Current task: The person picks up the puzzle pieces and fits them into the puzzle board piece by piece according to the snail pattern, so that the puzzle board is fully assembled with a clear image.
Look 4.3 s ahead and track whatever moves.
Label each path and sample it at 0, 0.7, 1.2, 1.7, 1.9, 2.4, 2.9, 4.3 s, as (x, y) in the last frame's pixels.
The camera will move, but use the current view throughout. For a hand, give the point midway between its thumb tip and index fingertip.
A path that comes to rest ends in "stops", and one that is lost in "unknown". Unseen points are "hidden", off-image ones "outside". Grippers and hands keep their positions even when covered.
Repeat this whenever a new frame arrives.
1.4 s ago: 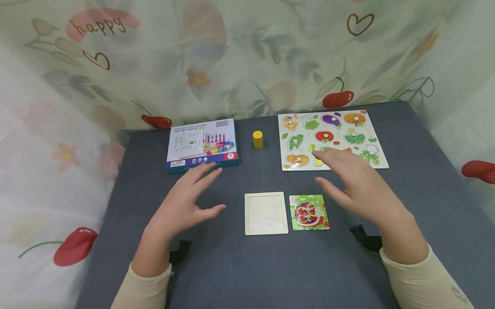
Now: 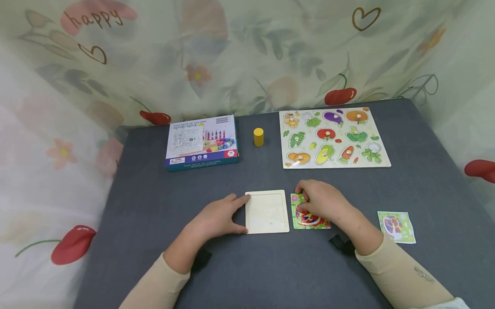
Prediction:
green corner puzzle piece with pink flower: (295, 198) (295, 198) (295, 198) (297, 194) (301, 188) (305, 181) (286, 188) (253, 198)
right hand: (295, 201) (295, 200) (296, 198) (299, 195) (302, 190) (306, 183) (287, 191) (256, 198)

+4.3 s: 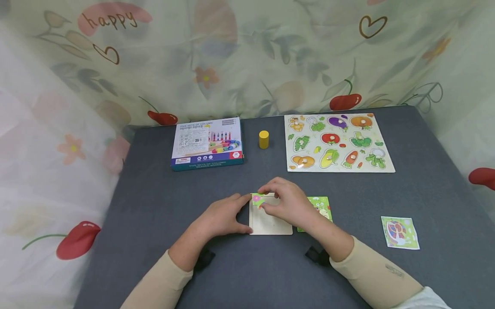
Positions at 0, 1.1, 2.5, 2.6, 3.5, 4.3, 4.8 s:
right hand: (260, 199) (259, 201) (266, 196) (269, 195) (296, 178) (309, 183) (310, 199)

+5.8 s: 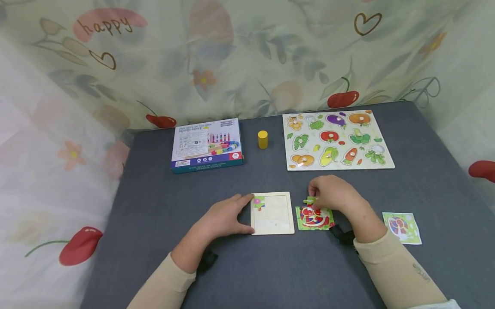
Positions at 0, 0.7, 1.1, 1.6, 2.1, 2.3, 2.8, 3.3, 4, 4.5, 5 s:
green edge puzzle piece with red patch: (312, 201) (312, 196) (319, 185) (324, 170) (317, 165) (311, 169) (290, 181) (276, 189) (269, 195) (270, 198) (270, 200)
right hand: (310, 202) (312, 196) (318, 188) (323, 170) (318, 165) (312, 170) (292, 182) (277, 190) (270, 193) (271, 196) (270, 198)

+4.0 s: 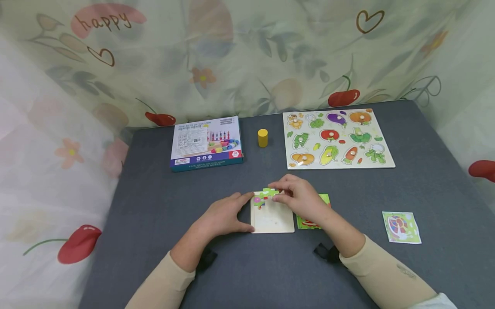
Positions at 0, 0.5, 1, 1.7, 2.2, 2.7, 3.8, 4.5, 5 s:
right hand: (270, 192) (271, 195) (270, 197) (269, 198) (269, 198) (268, 197) (289, 179) (319, 177) (324, 186)

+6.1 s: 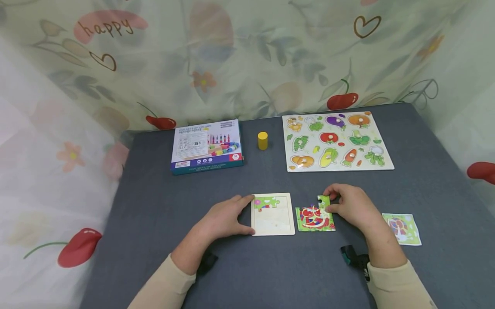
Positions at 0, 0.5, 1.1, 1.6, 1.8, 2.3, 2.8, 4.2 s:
green corner puzzle piece with white spots: (324, 201) (325, 201) (333, 187) (335, 187) (335, 182) (330, 175) (305, 181) (283, 200)
right hand: (322, 200) (323, 197) (332, 186) (336, 185) (337, 183) (331, 175) (306, 181) (283, 197)

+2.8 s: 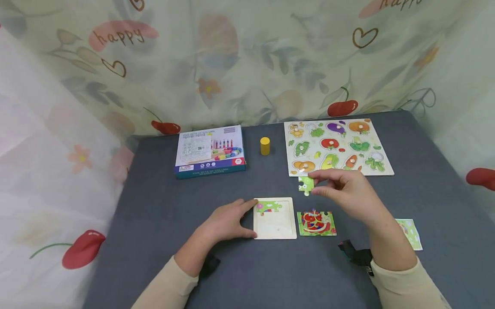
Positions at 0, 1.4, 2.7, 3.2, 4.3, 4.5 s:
green corner puzzle piece with white spots: (306, 184) (285, 204) stops
right hand: (308, 183) (285, 200) (285, 204) (282, 206) stops

